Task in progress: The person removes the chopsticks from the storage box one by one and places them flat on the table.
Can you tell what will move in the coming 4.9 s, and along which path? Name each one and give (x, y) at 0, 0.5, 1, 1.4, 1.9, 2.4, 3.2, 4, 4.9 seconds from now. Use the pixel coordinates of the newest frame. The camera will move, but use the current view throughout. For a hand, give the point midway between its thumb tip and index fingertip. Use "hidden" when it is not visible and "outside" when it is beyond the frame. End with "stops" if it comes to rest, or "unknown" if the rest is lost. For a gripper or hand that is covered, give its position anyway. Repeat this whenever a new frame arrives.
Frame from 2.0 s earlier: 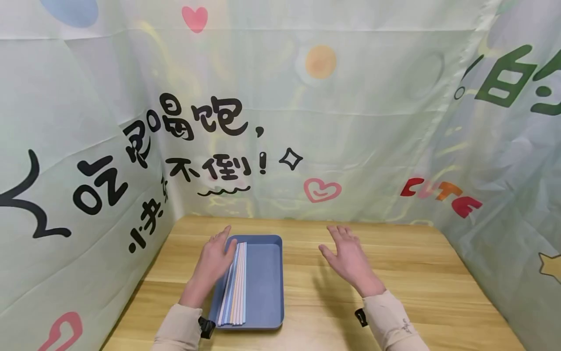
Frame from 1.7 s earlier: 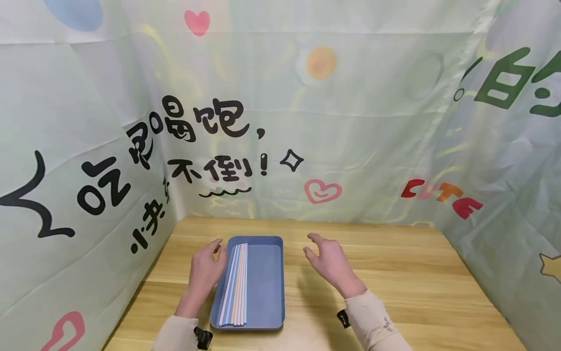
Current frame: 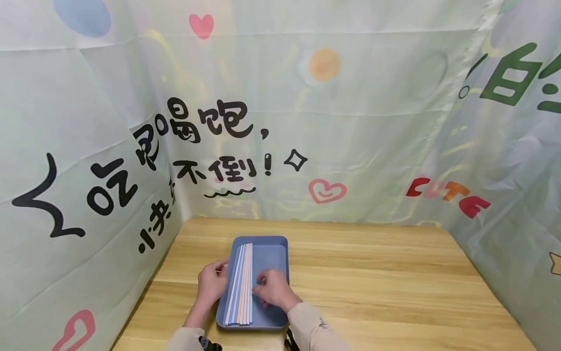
light blue chopstick: (252, 283) (252, 283) (251, 283) (253, 283) (254, 283) (256, 284) (266, 263) (297, 264) (304, 285)
right hand: (259, 289) (254, 294) (255, 294) (257, 294) (258, 295) (259, 297) (271, 273) (301, 274) (310, 294)

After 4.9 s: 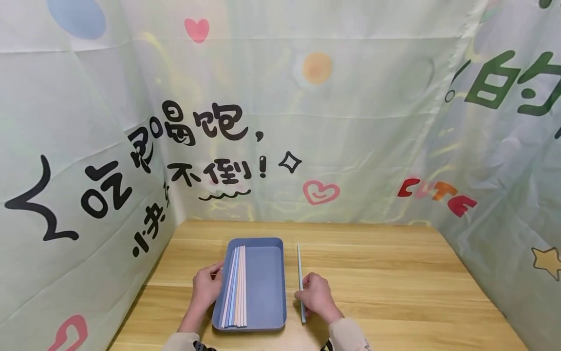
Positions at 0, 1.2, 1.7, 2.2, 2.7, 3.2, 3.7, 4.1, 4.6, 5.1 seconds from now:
right hand: (305, 294) (304, 299) (304, 299) (304, 293) (288, 277) (263, 279) (252, 287) (250, 291) (249, 296) (252, 299)

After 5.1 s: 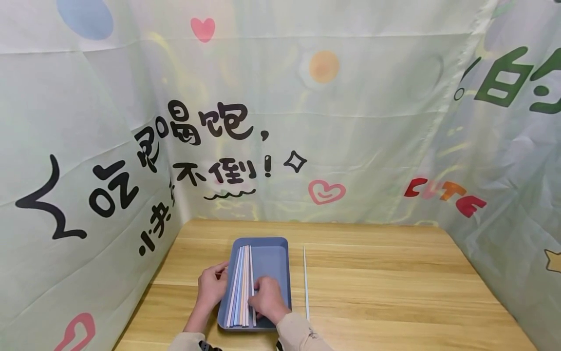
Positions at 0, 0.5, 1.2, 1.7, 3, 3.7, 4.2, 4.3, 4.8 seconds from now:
pale pink chopstick: (252, 285) (255, 284) (267, 270) (287, 268) (317, 285) stops
right hand: (257, 299) (258, 302) (271, 284) (291, 283) (324, 298) (323, 298) (300, 278) (295, 276) (274, 284)

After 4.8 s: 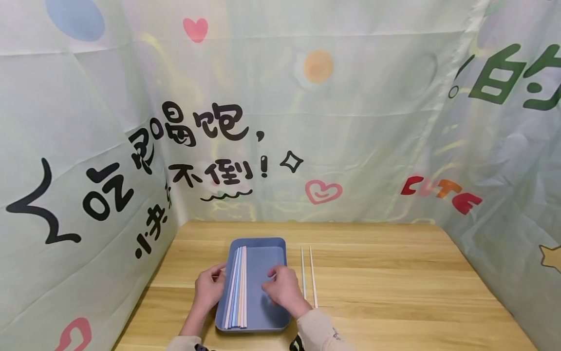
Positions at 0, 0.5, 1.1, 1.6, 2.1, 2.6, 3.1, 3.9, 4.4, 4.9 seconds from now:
pale pink chopstick: (245, 286) (245, 286) (246, 286) (247, 286) (251, 285) (257, 277) (285, 264) (318, 276) (321, 280) (320, 281)
right hand: (271, 284) (254, 295) (249, 301) (252, 301) (254, 304) (261, 293) (290, 279) (324, 289) (327, 294) (328, 295)

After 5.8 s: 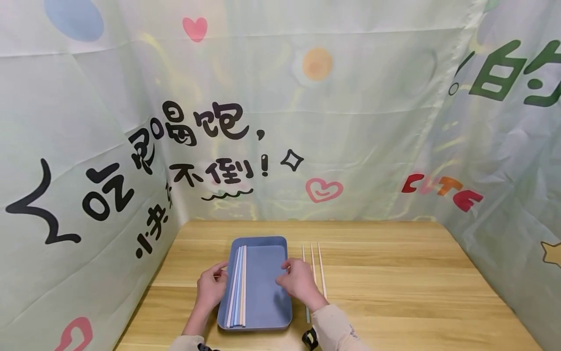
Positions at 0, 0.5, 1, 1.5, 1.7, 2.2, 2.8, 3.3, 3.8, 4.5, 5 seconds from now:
pale pink chopstick: (245, 286) (245, 286) (245, 286) (245, 285) (245, 285) (247, 285) (249, 285) (266, 272) (286, 267) (317, 269) (330, 274)
right hand: (285, 277) (263, 284) (251, 294) (250, 297) (250, 297) (251, 298) (252, 298) (271, 284) (292, 279) (324, 281) (337, 287)

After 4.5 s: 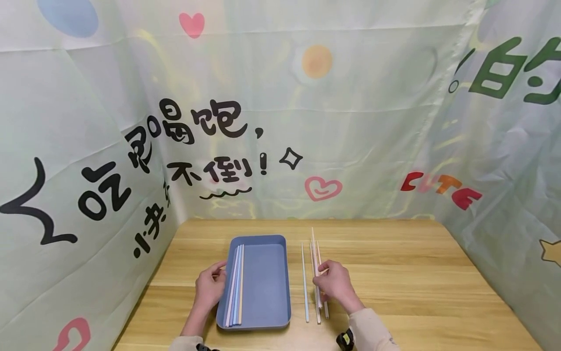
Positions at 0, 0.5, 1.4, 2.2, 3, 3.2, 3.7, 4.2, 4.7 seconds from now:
pale pink chopstick: (316, 268) (329, 273) (329, 278) (328, 266) stops
right hand: (323, 279) (336, 285) (338, 290) (303, 271) (273, 274) (265, 278) (253, 287) (248, 297) (245, 300)

